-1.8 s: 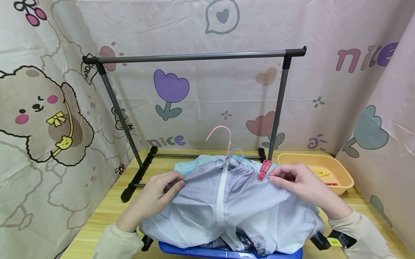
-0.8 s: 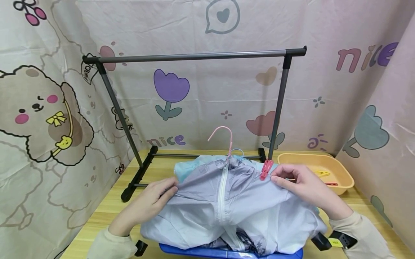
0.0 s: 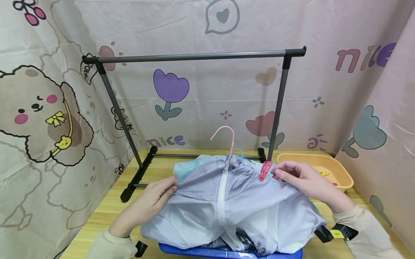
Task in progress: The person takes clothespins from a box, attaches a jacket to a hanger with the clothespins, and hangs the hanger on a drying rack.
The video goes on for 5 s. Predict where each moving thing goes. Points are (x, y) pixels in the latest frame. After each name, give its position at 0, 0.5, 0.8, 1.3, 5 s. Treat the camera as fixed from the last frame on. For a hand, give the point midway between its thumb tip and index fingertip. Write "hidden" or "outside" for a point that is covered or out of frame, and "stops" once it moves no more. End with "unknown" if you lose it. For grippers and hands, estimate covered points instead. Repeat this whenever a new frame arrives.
right hand: (272, 175) (288, 160) (295, 160) (297, 173) (306, 181)

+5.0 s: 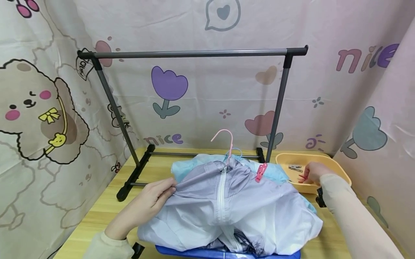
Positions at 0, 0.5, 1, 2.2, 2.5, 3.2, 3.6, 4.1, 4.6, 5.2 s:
red clothespin: (303, 177) (305, 177) (306, 177) (298, 173) (298, 172) (296, 170) (292, 168) (283, 159) (278, 155) (272, 155)

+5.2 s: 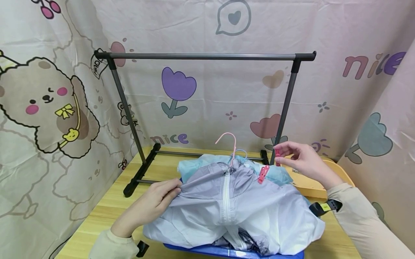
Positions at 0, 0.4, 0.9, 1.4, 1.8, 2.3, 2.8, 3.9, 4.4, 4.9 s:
pink hanger: (234, 156) (234, 156) (233, 156) (234, 156) (234, 156) (235, 154) (236, 145) (236, 143) stops
red clothespin: (278, 157) (275, 157) (267, 156) (259, 157) (248, 161) (235, 165) (226, 167) (212, 173) (209, 174) (208, 174)
right hand: (274, 156) (272, 155) (266, 155) (257, 158) (248, 161) (234, 166) (223, 170) (210, 175) (205, 176) (204, 177)

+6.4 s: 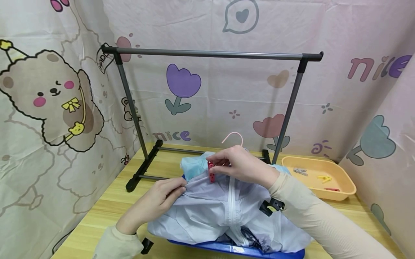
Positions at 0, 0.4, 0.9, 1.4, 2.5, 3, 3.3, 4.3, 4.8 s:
pink hanger: (242, 142) (242, 143) (241, 143) (241, 143) (240, 144) (241, 144) (241, 144) (240, 144) (238, 157)
red clothespin: hidden hidden hidden hidden hidden (273, 170) (273, 170) (265, 181) (267, 177)
right hand: (204, 167) (204, 166) (203, 166) (205, 166) (206, 170) (203, 171) (204, 171) (229, 160) (250, 161)

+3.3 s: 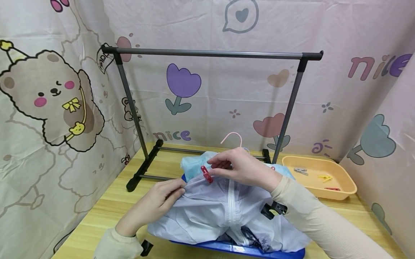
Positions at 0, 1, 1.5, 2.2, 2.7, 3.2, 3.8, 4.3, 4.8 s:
pink hanger: (241, 144) (240, 143) (239, 156) (239, 156) (239, 156) (239, 156) (239, 155) (240, 154) (238, 150)
red clothespin: (273, 169) (265, 181) (267, 177) (267, 176) (268, 175) (268, 175) (269, 174) (268, 174) (268, 169)
left hand: (180, 194) (180, 194) (180, 194) (180, 193) (180, 194) (180, 194) (180, 193) (179, 190) (178, 185)
right hand: (204, 171) (229, 160) (251, 161) (265, 167) (269, 172) (271, 177) (271, 189) (274, 194) (273, 187)

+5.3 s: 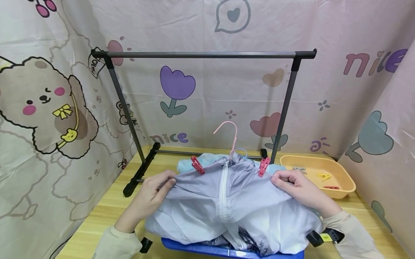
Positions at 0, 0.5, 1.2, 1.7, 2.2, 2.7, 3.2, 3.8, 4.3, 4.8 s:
lavender zip jacket: (232, 203) (234, 195) (239, 173) (241, 159) (243, 150) (240, 141) (236, 138) (231, 139) (236, 136) (238, 132)
pink hanger: (234, 146) (234, 135) (244, 98) (246, 77) (249, 65) (249, 53) (245, 46) (237, 47) (245, 46) (251, 42)
red clothespin: (264, 167) (269, 153) (279, 124) (283, 108) (285, 97) (286, 88) (282, 83) (275, 83) (280, 82) (284, 80)
red clothespin: (198, 165) (198, 156) (200, 111) (199, 90) (201, 75) (200, 58) (194, 52) (186, 55) (195, 51) (201, 46)
left hand: (171, 183) (169, 166) (193, 177) (218, 178) (239, 183) (252, 188) (259, 195) (263, 201) (257, 198) (265, 197)
right hand: (271, 185) (276, 171) (281, 145) (285, 128) (284, 118) (284, 108) (280, 104) (274, 104) (279, 103) (281, 102)

